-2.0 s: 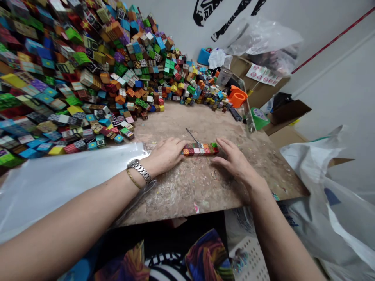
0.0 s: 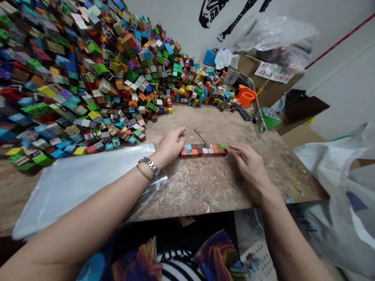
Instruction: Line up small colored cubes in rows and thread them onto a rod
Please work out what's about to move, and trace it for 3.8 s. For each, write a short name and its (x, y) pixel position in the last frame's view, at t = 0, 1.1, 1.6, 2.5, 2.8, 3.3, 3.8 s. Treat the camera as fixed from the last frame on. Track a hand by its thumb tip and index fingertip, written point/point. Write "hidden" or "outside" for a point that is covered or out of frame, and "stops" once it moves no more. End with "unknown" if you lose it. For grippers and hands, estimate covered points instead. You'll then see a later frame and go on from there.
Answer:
right hand: (234, 152)/(227, 147) (223, 157)/(217, 152) (220, 159)/(211, 152) (210, 158)/(202, 152) (207, 158)/(200, 152) (204, 158)/(195, 152) (198, 158)/(189, 152)

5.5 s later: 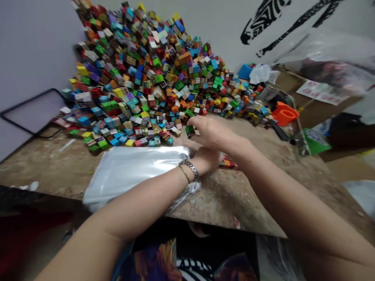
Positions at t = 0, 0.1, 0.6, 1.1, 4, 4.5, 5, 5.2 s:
black and green patterned cube: (190, 130) (211, 129) (272, 163) (266, 164) hidden hidden hidden hidden
brown cube with pink face: hidden hidden hidden hidden (188, 128) (202, 137) (216, 146) (217, 148)
left hand: (221, 156)/(219, 153) (223, 156)/(222, 152) (229, 167)/(228, 154) (227, 163)/(225, 158) (221, 159)/(222, 159) (218, 143)/(222, 143) (209, 141)/(215, 137) (210, 142)/(215, 137)
right hand: (194, 135)/(189, 129) (214, 135)/(208, 126) (275, 168)/(268, 161) (268, 170)/(260, 159) (192, 134)/(186, 130) (214, 140)/(209, 139) (220, 147)/(214, 146) (220, 149)/(214, 148)

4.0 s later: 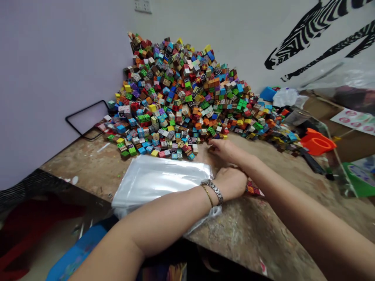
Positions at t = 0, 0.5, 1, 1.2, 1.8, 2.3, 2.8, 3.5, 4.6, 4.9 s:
brown cube with pink face: (210, 144) (223, 155) (239, 167) (239, 170) (240, 171) (240, 173) (240, 173) (240, 171) (243, 168) (243, 168)
left hand: (244, 182)/(245, 182) (243, 165)/(247, 165) (232, 161)/(238, 157) (233, 162)/(238, 158) (235, 165)/(238, 160) (235, 166)/(239, 161) (236, 168)/(240, 161) (236, 166)/(239, 158) (235, 165)/(239, 155) (234, 163)/(238, 153)
right hand: (213, 150)/(207, 145) (236, 160)/(230, 158) (242, 169)/(235, 166) (243, 172)/(236, 169) (245, 173)/(237, 171) (244, 179)/(242, 166) (240, 188)/(239, 174) (241, 171)/(234, 169) (244, 168)/(240, 162) (246, 170)/(240, 161)

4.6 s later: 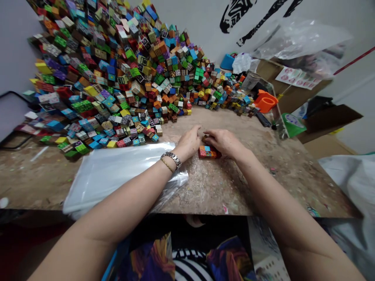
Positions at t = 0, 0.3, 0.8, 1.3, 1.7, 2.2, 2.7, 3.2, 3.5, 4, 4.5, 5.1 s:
brown cube with pink face: (206, 138) (206, 139) (206, 140) (210, 139) (206, 147) (204, 148) stops
left hand: (196, 137)/(200, 127) (196, 136)/(199, 126) (196, 135)/(199, 126) (196, 135)/(199, 126) (196, 136)/(199, 126) (197, 137)/(199, 127) (197, 137)/(200, 127) (198, 137)/(200, 128) (204, 137)/(205, 141) (205, 149)/(204, 149) stops
right hand: (206, 138)/(203, 134) (208, 140)/(203, 133) (209, 141)/(202, 137) (209, 141)/(207, 136) (209, 151)/(204, 146) (205, 153)/(204, 149) (204, 152)/(203, 147) (205, 153)/(201, 142) (205, 152)/(200, 144) (204, 152)/(199, 145) (205, 153)/(200, 145) (193, 132)/(183, 128)

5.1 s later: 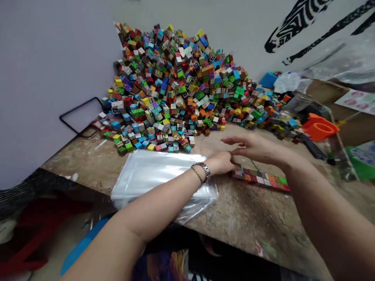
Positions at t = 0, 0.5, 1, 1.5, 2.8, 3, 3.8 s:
beige patterned cube: hidden hidden (204, 133) (255, 163) (247, 171) stops
right hand: (230, 149)/(219, 143) (196, 143)/(190, 138) (206, 138)/(203, 135) (257, 169)/(252, 161) (247, 177)/(241, 164) stops

